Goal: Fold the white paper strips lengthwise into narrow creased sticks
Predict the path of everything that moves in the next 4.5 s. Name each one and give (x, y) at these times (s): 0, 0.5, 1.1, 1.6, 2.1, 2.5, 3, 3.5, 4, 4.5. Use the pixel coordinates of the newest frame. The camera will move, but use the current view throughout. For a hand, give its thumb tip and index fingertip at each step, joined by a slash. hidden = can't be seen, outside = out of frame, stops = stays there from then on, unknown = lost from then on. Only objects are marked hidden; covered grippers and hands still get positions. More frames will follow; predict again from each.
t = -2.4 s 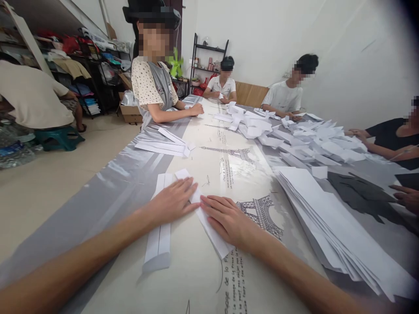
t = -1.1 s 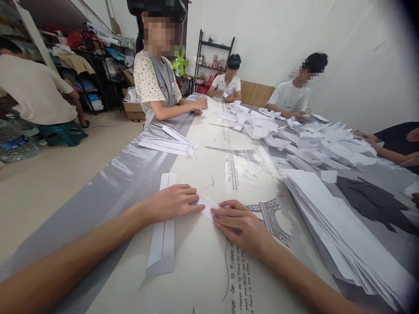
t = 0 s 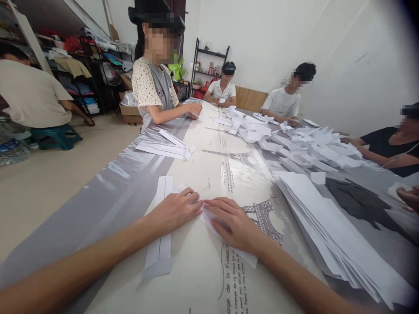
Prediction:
white paper strip: (211, 220) (206, 213) (216, 222) (218, 241) (216, 238) (214, 235) (217, 240) (217, 214) (218, 213) (230, 226)
left hand: (199, 208)/(199, 205) (195, 207)/(197, 197) (192, 207)/(197, 199) (201, 210)/(207, 202) (202, 209)/(204, 187) (201, 210)/(203, 187) (200, 211)/(212, 199) (201, 201)/(199, 206) (205, 213)/(189, 223) (203, 253)/(185, 251)
right hand: (216, 220)/(203, 211) (219, 226)/(207, 216) (271, 277)/(253, 254) (214, 223)/(204, 218) (215, 225)/(207, 219) (235, 269)/(225, 254) (235, 254)/(233, 248) (236, 212)/(241, 215) (264, 180)/(261, 190) (267, 180)/(261, 185)

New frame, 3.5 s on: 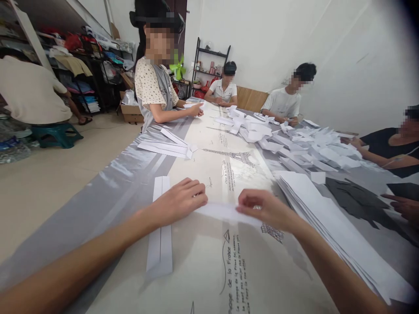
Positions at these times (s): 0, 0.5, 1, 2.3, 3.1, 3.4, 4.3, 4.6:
white paper strip: (219, 212) (220, 210) (232, 223) (224, 228) stops
left hand: (204, 199)/(201, 204) (208, 210)/(192, 219) (206, 248)/(188, 247) (211, 215)/(210, 199) (204, 211)/(203, 201) (203, 205)/(207, 196) (200, 206)/(201, 199) (199, 207)/(200, 203)
right hand: (238, 210)/(243, 212) (266, 179)/(262, 188) (269, 179)/(263, 184) (222, 211)/(216, 193) (209, 222)/(204, 199) (210, 222)/(203, 199) (213, 219)/(201, 201) (213, 219)/(202, 201)

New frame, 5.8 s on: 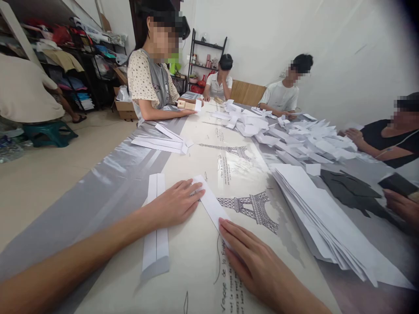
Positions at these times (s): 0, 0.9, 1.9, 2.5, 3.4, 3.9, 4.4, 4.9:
white paper strip: (219, 218) (218, 217) (225, 226) (222, 220) (214, 211) (211, 207) (204, 204) (215, 217)
left hand: (199, 202)/(206, 193) (218, 212)/(203, 186) (217, 212)/(203, 189) (213, 203)/(202, 196) (199, 188)/(198, 185) (192, 178)/(189, 176) (185, 174)/(187, 174) (201, 198)/(207, 196)
right hand: (232, 249)/(216, 223) (233, 253)/(219, 225) (262, 301)/(246, 278) (241, 248)/(226, 230) (214, 215)/(211, 214) (213, 214)/(206, 205) (212, 218)/(206, 208) (225, 234)/(217, 228)

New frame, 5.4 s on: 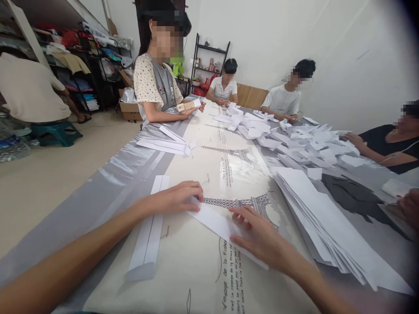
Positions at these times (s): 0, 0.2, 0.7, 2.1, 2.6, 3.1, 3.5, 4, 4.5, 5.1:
white paper strip: (221, 226) (217, 224) (211, 220) (211, 208) (203, 207) (207, 208) (210, 213) (215, 238) stops
left hand: (199, 208)/(200, 206) (195, 213)/(196, 207) (191, 216)/(187, 208) (196, 202)/(181, 200) (194, 202)/(182, 200) (191, 199)/(186, 200) (194, 195)/(190, 200) (199, 197)/(193, 198) (200, 198)/(193, 198) (199, 195)/(194, 193)
right hand: (235, 235)/(230, 221) (235, 233)/(230, 224) (235, 227)/(230, 221) (229, 213)/(229, 216) (233, 216)/(205, 212) (231, 225)/(206, 211) (222, 222)/(208, 221) (210, 228)/(208, 234) (210, 230)/(208, 231) (211, 231)/(198, 219)

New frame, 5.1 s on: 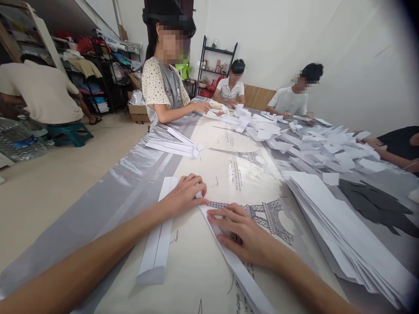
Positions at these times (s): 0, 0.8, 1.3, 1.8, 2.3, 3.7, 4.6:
white paper strip: (225, 247) (222, 249) (222, 249) (222, 248) (214, 236) (212, 229) (214, 233)
left hand: (209, 199)/(203, 196) (203, 205)/(202, 199) (203, 205)/(200, 201) (201, 206)/(200, 201) (203, 204)/(199, 188) (219, 229)/(206, 191) (220, 235)/(207, 190)
right hand: (222, 237)/(208, 224) (220, 234)/(207, 218) (220, 234)/(206, 218) (219, 234)/(206, 218) (216, 241)/(208, 217) (236, 267)/(223, 260) (226, 298)/(220, 267)

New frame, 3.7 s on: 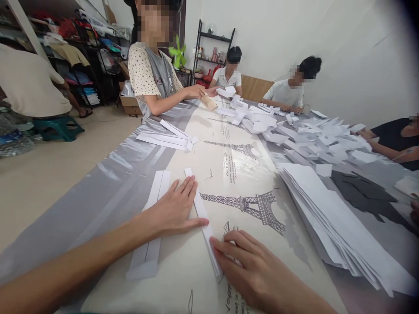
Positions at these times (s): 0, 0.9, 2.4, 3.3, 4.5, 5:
white paper strip: (204, 222) (206, 226) (219, 220) (213, 188) (215, 189) (209, 201)
left hand: (210, 222)/(199, 184) (211, 228)/(199, 184) (208, 210)/(210, 219) (169, 172)/(161, 180) (184, 191)/(188, 185) (178, 198)/(183, 196)
right hand: (227, 258)/(214, 253) (216, 289)/(210, 259) (231, 221)/(230, 231) (256, 192)/(266, 203) (253, 196)/(260, 199) (239, 213)/(234, 210)

